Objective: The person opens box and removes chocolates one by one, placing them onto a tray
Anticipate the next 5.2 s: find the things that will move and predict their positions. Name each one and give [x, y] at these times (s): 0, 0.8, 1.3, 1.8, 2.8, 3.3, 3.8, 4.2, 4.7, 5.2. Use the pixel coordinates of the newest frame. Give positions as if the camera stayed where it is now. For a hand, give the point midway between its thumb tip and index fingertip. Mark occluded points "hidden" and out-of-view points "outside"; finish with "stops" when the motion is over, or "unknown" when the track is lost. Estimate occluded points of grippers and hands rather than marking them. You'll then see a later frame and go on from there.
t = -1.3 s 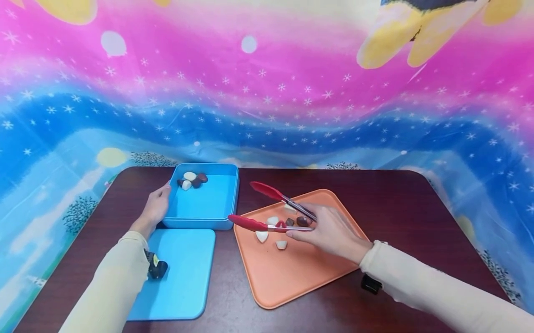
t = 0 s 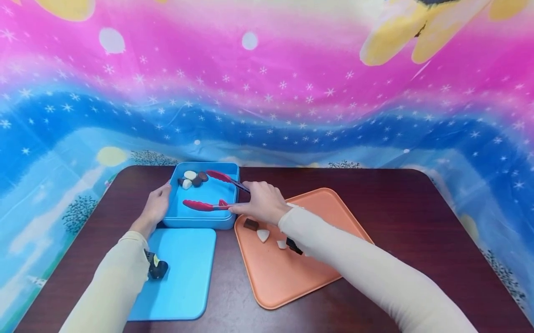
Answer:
red-tipped metal tongs: [224, 193] [218, 189] [216, 190] [216, 192] [219, 190] [222, 195] [228, 198] [234, 204] [248, 209] [270, 215]
dark chocolate wedge: [197, 181] [197, 181] [197, 181] [196, 184] [196, 180] [197, 183] [200, 186] [204, 190] [215, 193] [236, 199]
right hand: [237, 196] [229, 195] [227, 199] [228, 202] [232, 198] [238, 204] [245, 206] [251, 213] [265, 220] [288, 226]

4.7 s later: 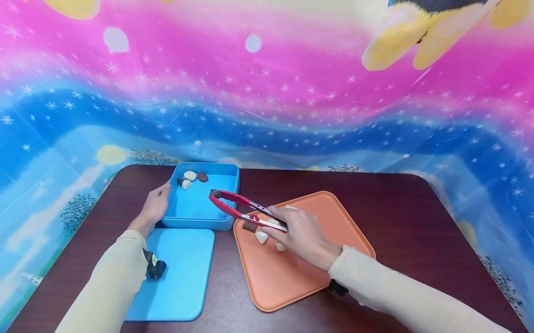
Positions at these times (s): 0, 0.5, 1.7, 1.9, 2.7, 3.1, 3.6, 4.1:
red-tipped metal tongs: [248, 210] [270, 217] [298, 235] [303, 238] [329, 250] [334, 258] [337, 257] [339, 255]
dark chocolate wedge: [215, 193] [236, 200] [263, 217] [267, 218] [291, 226] [295, 238] [299, 239] [301, 247]
right hand: [265, 221] [287, 228] [317, 245] [320, 247] [347, 261] [350, 269] [354, 269] [356, 266]

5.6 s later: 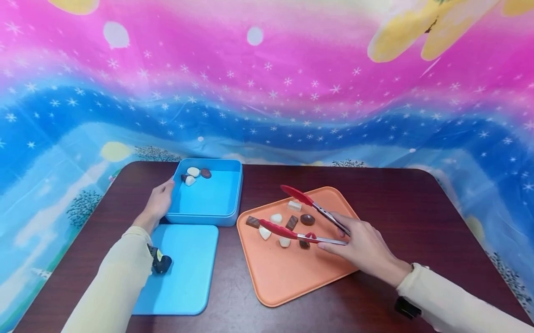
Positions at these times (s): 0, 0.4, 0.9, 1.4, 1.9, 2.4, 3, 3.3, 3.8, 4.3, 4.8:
red-tipped metal tongs: [310, 222] [297, 219] [278, 212] [257, 203] [241, 196] [229, 194] [216, 192] [214, 191] [211, 188] [211, 187] [218, 188]
right hand: [326, 230] [311, 229] [293, 224] [272, 213] [256, 202] [243, 196] [225, 195] [224, 196] [224, 203] [226, 201] [230, 194]

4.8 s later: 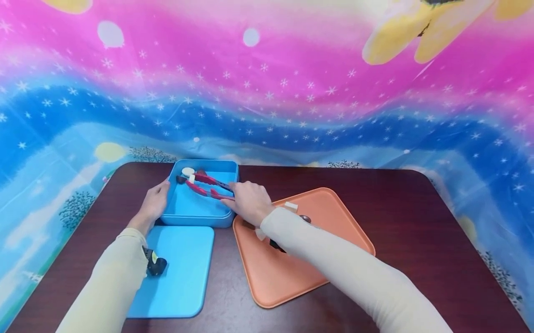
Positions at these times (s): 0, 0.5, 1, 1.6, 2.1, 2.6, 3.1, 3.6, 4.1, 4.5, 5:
red-tipped metal tongs: [214, 189] [221, 192] [226, 195] [235, 201] [252, 205] [276, 212] [309, 220] [326, 217] [341, 222] [350, 227] [349, 234]
small white chocolate: [192, 179] [196, 181] [201, 182] [208, 187] [221, 189] [242, 194] [274, 199] [291, 195] [305, 198] [315, 204] [316, 212]
right hand: [226, 195] [235, 200] [243, 204] [252, 213] [267, 217] [291, 220] [326, 230] [343, 227] [358, 230] [367, 236] [365, 243]

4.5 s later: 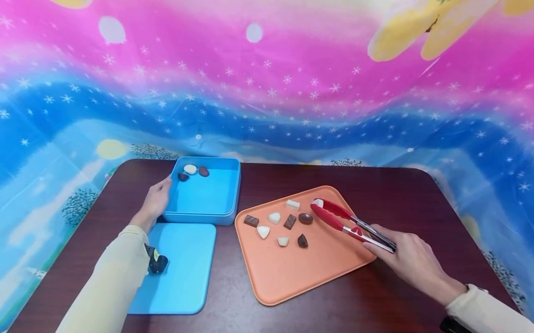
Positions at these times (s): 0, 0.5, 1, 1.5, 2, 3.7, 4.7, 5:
red-tipped metal tongs: [353, 226] [351, 233] [356, 228] [339, 218] [311, 210] [223, 184] [220, 181] [220, 180]
small white chocolate: [318, 203] [318, 211] [320, 217] stops
right hand: [369, 235] [368, 242] [372, 239] [354, 225] [325, 217] [237, 199] [229, 194] [229, 195]

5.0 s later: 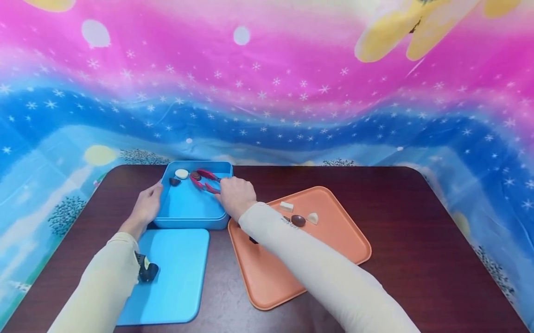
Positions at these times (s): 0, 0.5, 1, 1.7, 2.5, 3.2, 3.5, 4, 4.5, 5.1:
red-tipped metal tongs: [212, 183] [213, 184] [216, 186] [223, 189] [235, 191] [254, 202] [261, 207] [274, 213] [283, 225] [295, 245]
oval brown chocolate: [195, 176] [195, 178] [194, 177] [199, 179] [207, 178] [221, 188] [227, 193] [238, 199] [244, 210] [252, 232]
right hand: [222, 199] [226, 199] [231, 195] [239, 199] [253, 200] [270, 212] [279, 217] [293, 223] [303, 235] [314, 254]

